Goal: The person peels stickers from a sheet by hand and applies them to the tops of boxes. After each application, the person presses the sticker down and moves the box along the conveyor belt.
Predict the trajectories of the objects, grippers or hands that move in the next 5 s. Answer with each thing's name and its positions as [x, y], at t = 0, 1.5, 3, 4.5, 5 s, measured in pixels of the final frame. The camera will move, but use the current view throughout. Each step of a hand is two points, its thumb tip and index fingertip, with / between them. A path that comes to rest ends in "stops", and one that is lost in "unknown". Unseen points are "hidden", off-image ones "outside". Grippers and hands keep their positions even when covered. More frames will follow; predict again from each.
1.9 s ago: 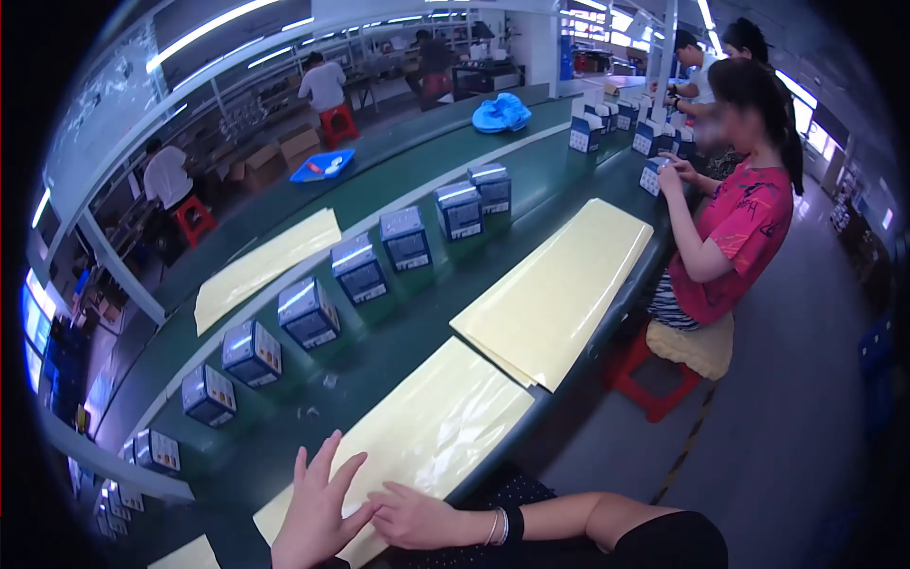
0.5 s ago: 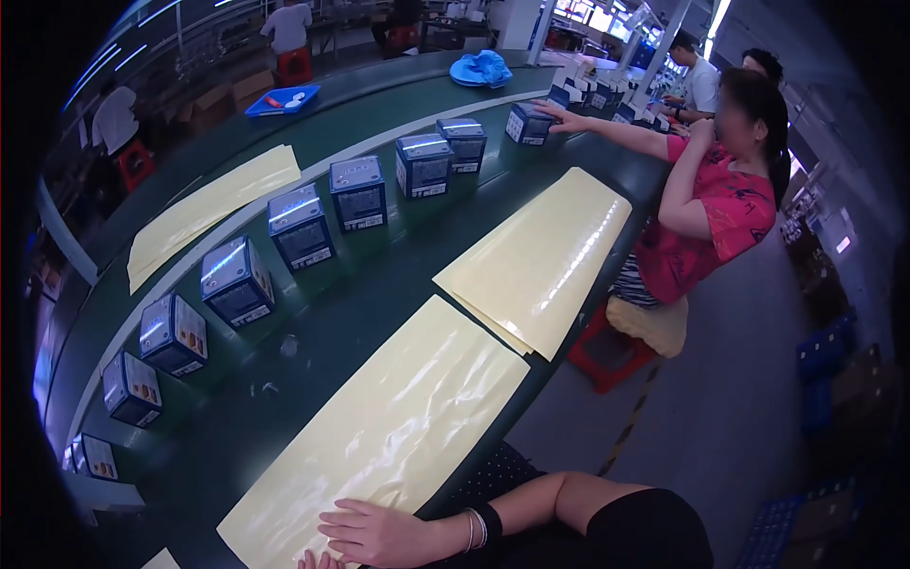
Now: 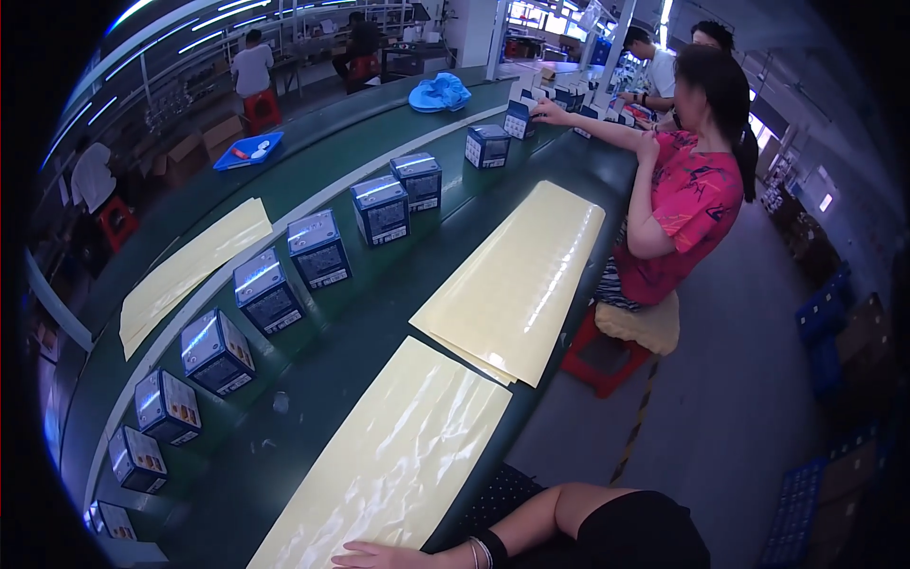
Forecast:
glossy yellow sticker sheet: [391, 462] [410, 427] [403, 453] [442, 391] [451, 382]
left hand: outside [319, 266]/[315, 253] [434, 528]/[413, 508] [382, 545]/[383, 541] [422, 519]/[417, 511]
right hand: outside [474, 453]/[469, 445] [446, 511]/[415, 493] [437, 507]/[421, 489] [446, 495]/[434, 478]

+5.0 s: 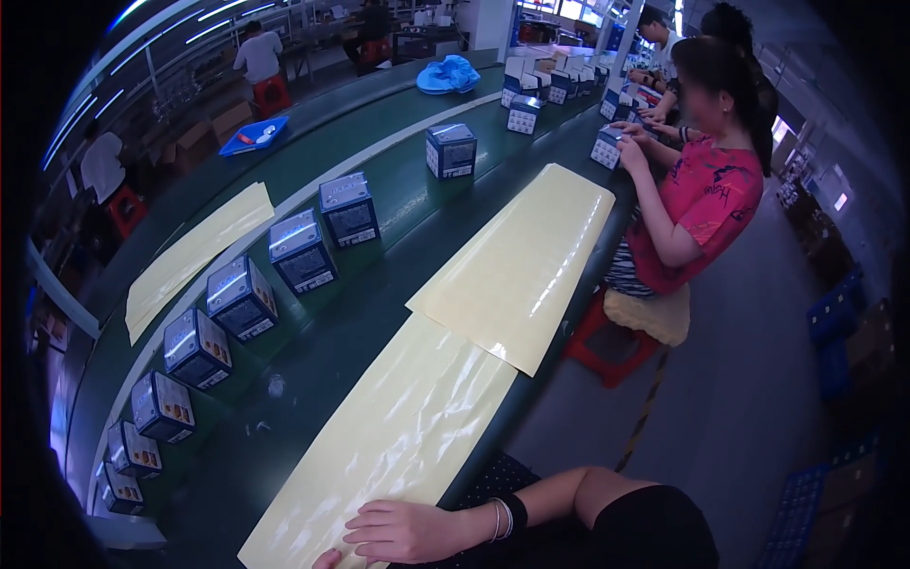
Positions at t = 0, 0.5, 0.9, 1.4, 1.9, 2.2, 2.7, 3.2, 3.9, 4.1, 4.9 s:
glossy yellow sticker sheet: [391, 441] [392, 443] [389, 437] [402, 430] [411, 425] [417, 414] [417, 422] [402, 433] [402, 434] [408, 431] [428, 401]
small clear sticker: hidden hidden hidden [355, 424] [295, 274] [292, 261] [298, 256] hidden hidden hidden hidden
left hand: outside/[353, 567] [365, 555]/[353, 548] [379, 553]/[371, 548] [356, 434]/[342, 418] [298, 283]/[289, 274] [293, 268]/[287, 263] [306, 270]/[301, 251] [341, 529]/[323, 511] [405, 495]/[391, 483] [410, 492]/[398, 481] [414, 496]/[407, 492]
right hand: [376, 561]/[363, 545] [388, 557]/[375, 547] [397, 546]/[385, 537] [406, 537]/[398, 524] [419, 546]/[406, 528] [426, 541]/[411, 522] [435, 519]/[422, 502] [433, 486]/[411, 468] [419, 490]/[398, 471] [422, 486]/[404, 470] [433, 480]/[412, 457]

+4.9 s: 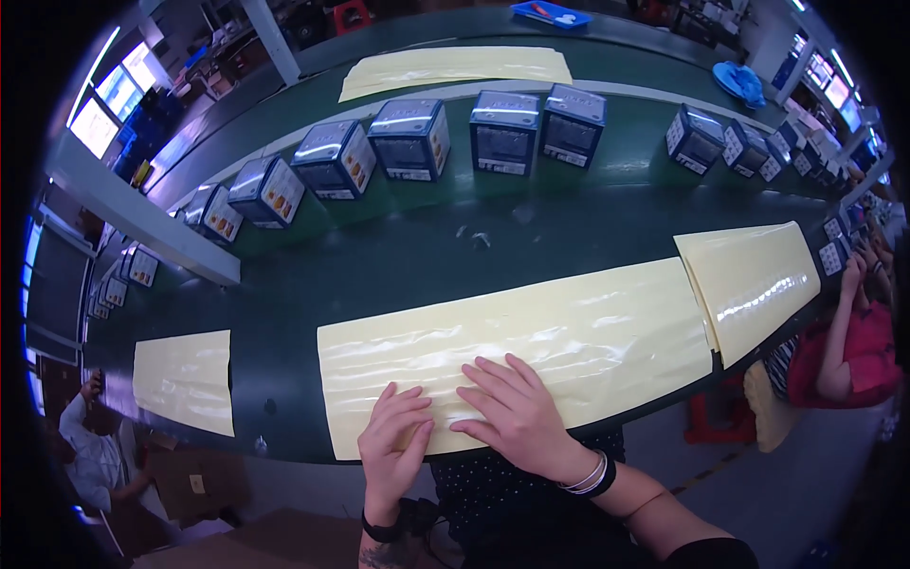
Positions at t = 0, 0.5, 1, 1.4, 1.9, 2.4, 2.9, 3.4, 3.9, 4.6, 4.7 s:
glossy yellow sticker sheet: [519, 358] [563, 351] [581, 344] [592, 340] [590, 340] [572, 353] [558, 352] [563, 349] [571, 345] [591, 337] [599, 334]
small clear sticker: hidden [520, 336] [548, 128] [549, 117] hidden hidden hidden hidden hidden hidden hidden
small clear sticker: hidden hidden hidden hidden hidden hidden hidden hidden hidden [538, 398] [617, 316]
left hand: [435, 424]/[433, 417] [509, 342]/[511, 327] [545, 133]/[545, 125] [546, 126]/[548, 116] [567, 138]/[579, 113] [441, 430]/[448, 402] [461, 437]/[461, 415] [472, 434]/[471, 426] [466, 436]/[467, 429] [535, 395]/[536, 382] [607, 316]/[614, 294]
right hand: [462, 427]/[464, 395] [600, 388]/[603, 378] [593, 390]/[599, 375] [602, 388]/[607, 374] [631, 367]/[636, 356] [553, 424]/[548, 403] [491, 437]/[485, 406] [496, 433]/[493, 408] [496, 428]/[495, 414] [493, 428]/[485, 405] [491, 427]/[483, 403]

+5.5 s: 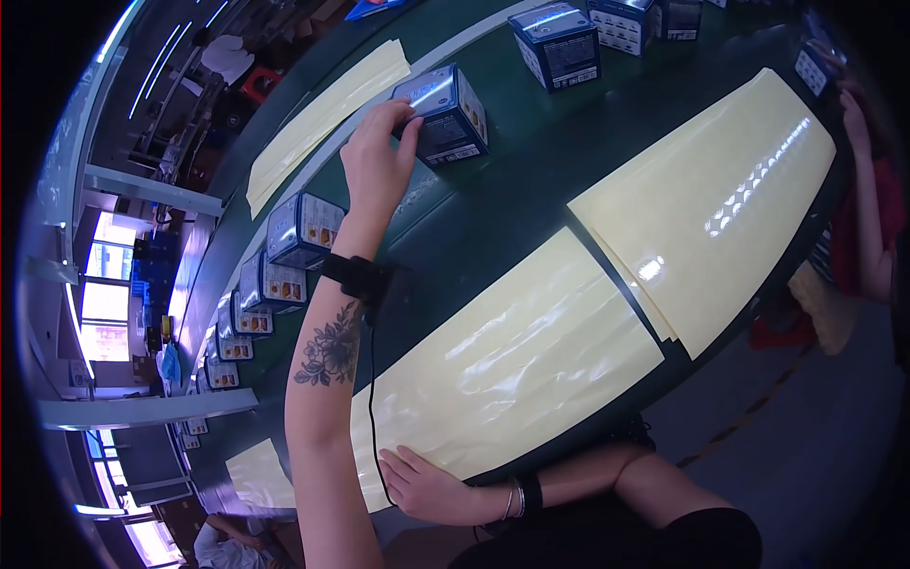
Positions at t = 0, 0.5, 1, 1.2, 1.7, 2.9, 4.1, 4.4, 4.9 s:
glossy yellow sticker sheet: [505, 370] [496, 366] [459, 395] [463, 393] [456, 395] [521, 347] [535, 335] [567, 313] [589, 288]
small clear sticker: hidden hidden hidden hidden hidden [521, 75] [487, 73] [494, 63] hidden
left hand: [418, 124]/[413, 120] [398, 147]/[389, 118] [361, 459]/[352, 438] [378, 464]/[366, 446] [378, 463]/[373, 455] [520, 86]/[508, 76] [488, 82]/[486, 77] [493, 80]/[493, 71] [481, 75]/[480, 64]
right hand: [400, 496]/[387, 470] [412, 485]/[395, 464] [420, 478]/[404, 459] unknown

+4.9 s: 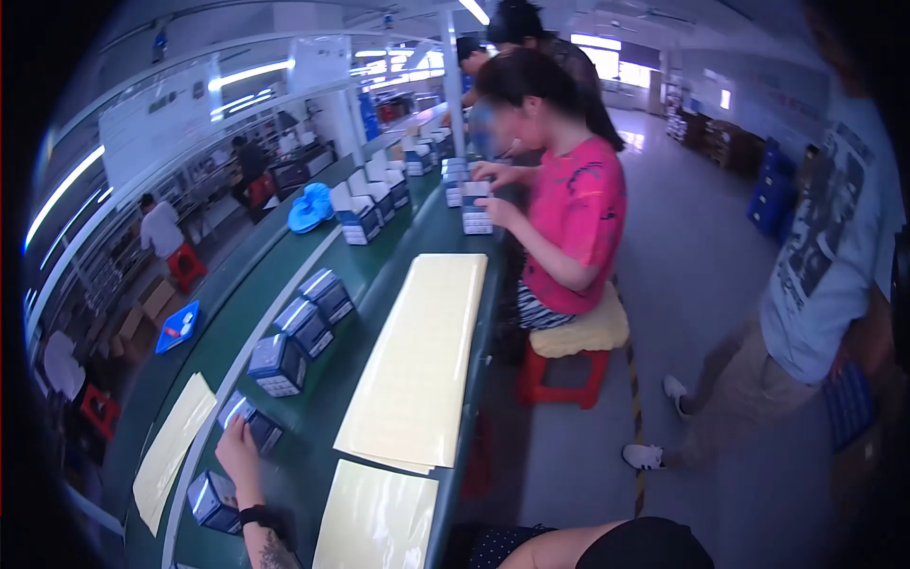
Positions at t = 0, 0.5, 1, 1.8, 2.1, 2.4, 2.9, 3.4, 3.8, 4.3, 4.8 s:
glossy yellow sticker sheet: [375, 523] [363, 511] [387, 537] outside outside outside outside outside outside [367, 544] [374, 521]
small clear sticker: hidden hidden hidden hidden hidden hidden hidden hidden outside [290, 539] [276, 390]
left hand: [246, 425]/[242, 416] [309, 541]/[278, 499] outside outside outside outside outside outside outside [297, 540]/[282, 538] [278, 393]/[271, 398]
right hand: outside outside outside outside outside outside outside outside outside outside/[392, 561] [407, 528]/[397, 515]

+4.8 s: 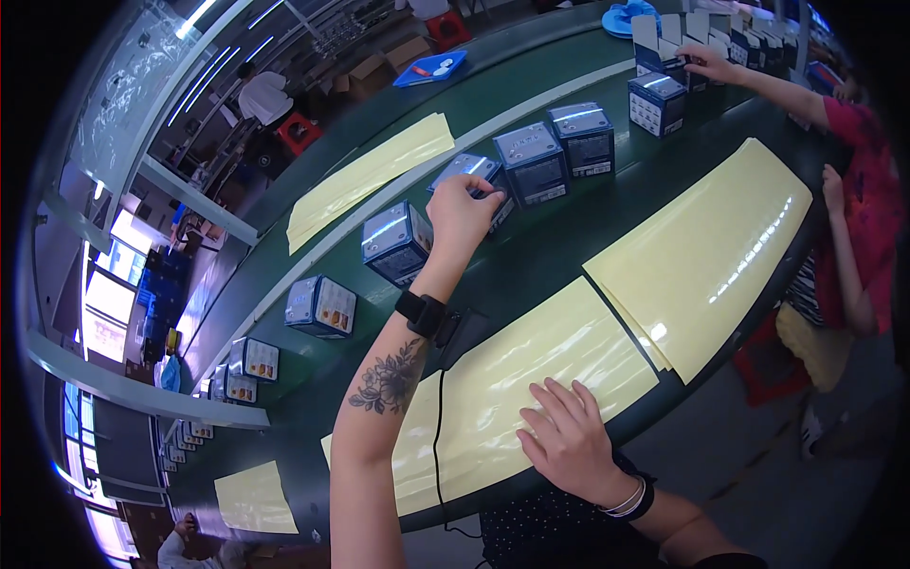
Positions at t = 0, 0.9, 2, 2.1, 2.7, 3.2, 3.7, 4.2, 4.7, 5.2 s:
glossy yellow sticker sheet: [500, 398] hidden [499, 409] [499, 409] [500, 411] [512, 413] [544, 393] [577, 367] [585, 360] [594, 341]
small clear sticker: [496, 192] [475, 181] hidden hidden hidden hidden hidden hidden hidden hidden
left hand: [497, 197]/[484, 198] [483, 186]/[477, 184] [365, 478]/[366, 468] [357, 490]/[357, 481] [406, 489]/[399, 474] [415, 492]/[411, 483] [421, 496]/[418, 487] [417, 485]/[409, 471] [419, 487]/[414, 475] [430, 486]/[422, 475]

